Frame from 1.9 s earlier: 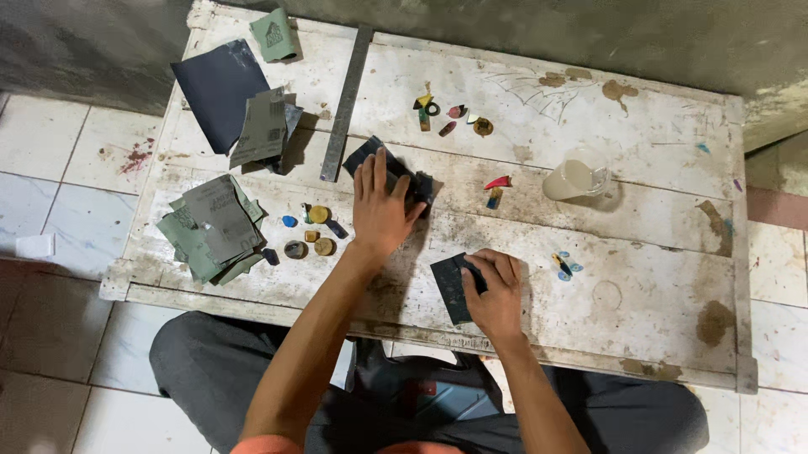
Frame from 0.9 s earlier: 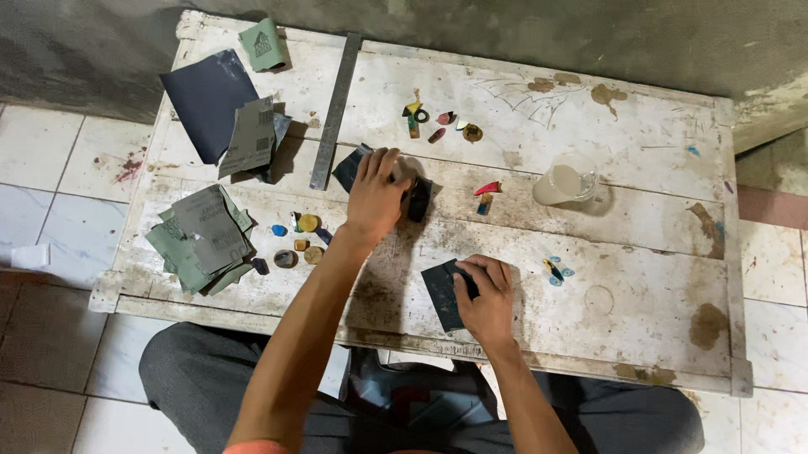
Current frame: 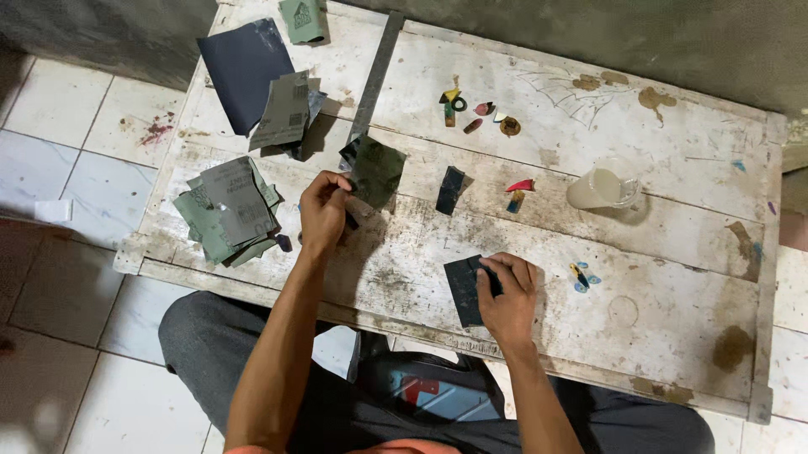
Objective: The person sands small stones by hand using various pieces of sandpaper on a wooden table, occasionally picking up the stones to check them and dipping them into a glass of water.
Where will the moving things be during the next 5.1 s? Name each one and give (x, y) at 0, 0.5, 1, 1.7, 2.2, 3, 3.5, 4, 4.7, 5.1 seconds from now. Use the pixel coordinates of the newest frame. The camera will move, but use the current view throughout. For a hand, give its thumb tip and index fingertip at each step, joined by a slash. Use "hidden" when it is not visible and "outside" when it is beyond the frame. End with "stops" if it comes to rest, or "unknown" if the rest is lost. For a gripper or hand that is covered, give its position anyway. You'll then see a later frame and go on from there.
black square sandpaper piece: (376, 172) (377, 173) (378, 169) (405, 164) stops
dark green-backed torn sandpaper piece: (470, 290) (470, 290) (470, 290) (470, 290) (470, 290) (481, 290) (485, 295) (487, 288) (453, 283) (455, 283)
small yellow and black stone: (579, 275) (579, 275) (579, 275) (579, 275) (585, 276) (558, 285) (542, 290) hidden hidden hidden
left hand: (341, 193)/(348, 189) (347, 197)/(355, 199) (358, 184)/(355, 178) (421, 213)/(424, 190) (445, 235)/(450, 210) (475, 324)/(478, 295) (481, 278)/(474, 274) (482, 265)/(491, 237) (449, 304)/(459, 284) (441, 307)/(446, 297)
right hand: (483, 266)/(482, 259) (484, 267)/(484, 258) (486, 267)/(486, 258) (496, 266)/(492, 260) (590, 276)/(598, 264) (544, 291)/(541, 281) (552, 293)/(550, 287) (520, 277)/(524, 253) (480, 309)/(474, 305) (482, 303)/(481, 280)

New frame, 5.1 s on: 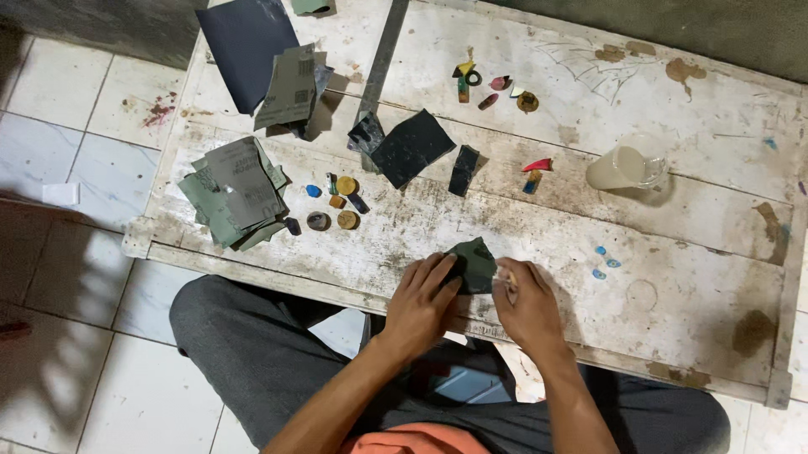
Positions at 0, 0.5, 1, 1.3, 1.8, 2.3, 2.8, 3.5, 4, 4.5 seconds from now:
gray sandpaper sheet with light green back: (312, 5) (312, 5) (312, 5) (312, 5) (312, 5) (312, 5) (312, 5) (312, 5) outside (420, 116)
left hand: (455, 291)/(461, 281) (474, 340)/(457, 285) (470, 343)/(461, 292) (471, 340)/(461, 292) (470, 340)/(462, 293) (464, 344)/(464, 295) (459, 343)/(461, 296) (343, 46)/(318, 29) outside (383, 121)/(381, 106)
right hand: (497, 287)/(496, 263) (467, 284)/(459, 279) (466, 286)/(459, 282) (458, 279)/(454, 273) (464, 279)/(457, 274) (465, 283)/(464, 288) (479, 285)/(468, 279) (471, 281)/(465, 282) (466, 275)/(460, 276) (469, 283)/(459, 282)

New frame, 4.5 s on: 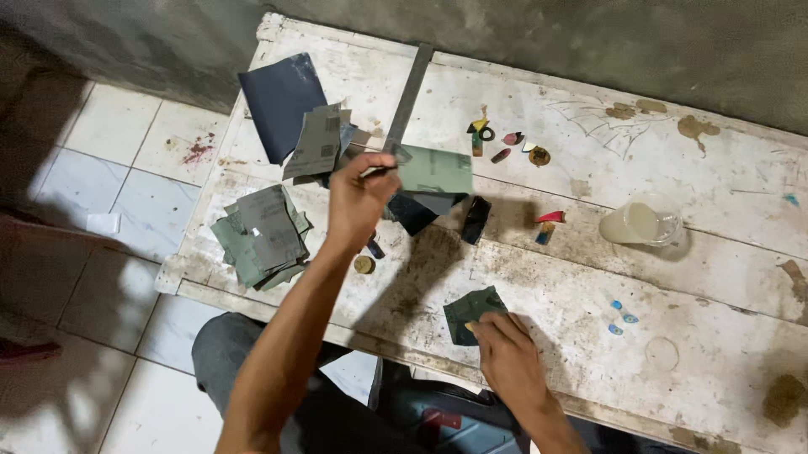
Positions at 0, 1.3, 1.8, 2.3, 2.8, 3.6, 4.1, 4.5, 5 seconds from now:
dark green-backed torn sandpaper piece: (473, 314) (473, 314) hidden hidden hidden (469, 315) (472, 321) (442, 224) (435, 192)
gray sandpaper sheet with light green back: (433, 174) (446, 247) (415, 309) (421, 322) (453, 313) (383, 335) (376, 338) (363, 342) (496, 331)
small yellow and black stone: (471, 327) hidden hidden hidden hidden (479, 300) (483, 305) (475, 216) (549, 306)
left hand: (398, 177)/(397, 164) (413, 216)/(416, 222) (433, 363)/(465, 317) (467, 310)/(525, 302) (459, 287)/(464, 280) (358, 306)/(363, 310) (346, 308)/(354, 314) (330, 314)/(341, 321) (477, 305)/(466, 307)
right hand: (479, 331)/(470, 329) (479, 332)/(468, 325) (480, 335)/(487, 335) (479, 325)/(482, 313) (484, 320)/(497, 305) (479, 309)/(479, 302) (486, 314)/(485, 303) (462, 224)/(460, 216) (553, 315)/(555, 299)

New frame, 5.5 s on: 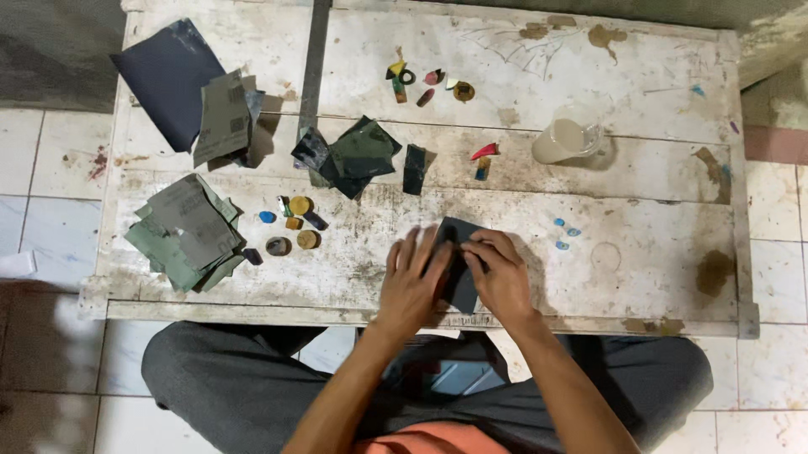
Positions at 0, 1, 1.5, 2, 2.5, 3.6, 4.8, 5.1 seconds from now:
small yellow and black stone: (482, 250) (452, 273) (453, 271) (459, 266) (607, 128) (461, 265) (468, 237) (457, 265)
right hand: (464, 247)/(467, 238) (450, 276)/(451, 273) (453, 271)/(459, 273) (464, 271)/(461, 263) (608, 127)/(621, 116) (465, 268)/(458, 258) (473, 241)/(467, 237) (461, 275)/(458, 273)

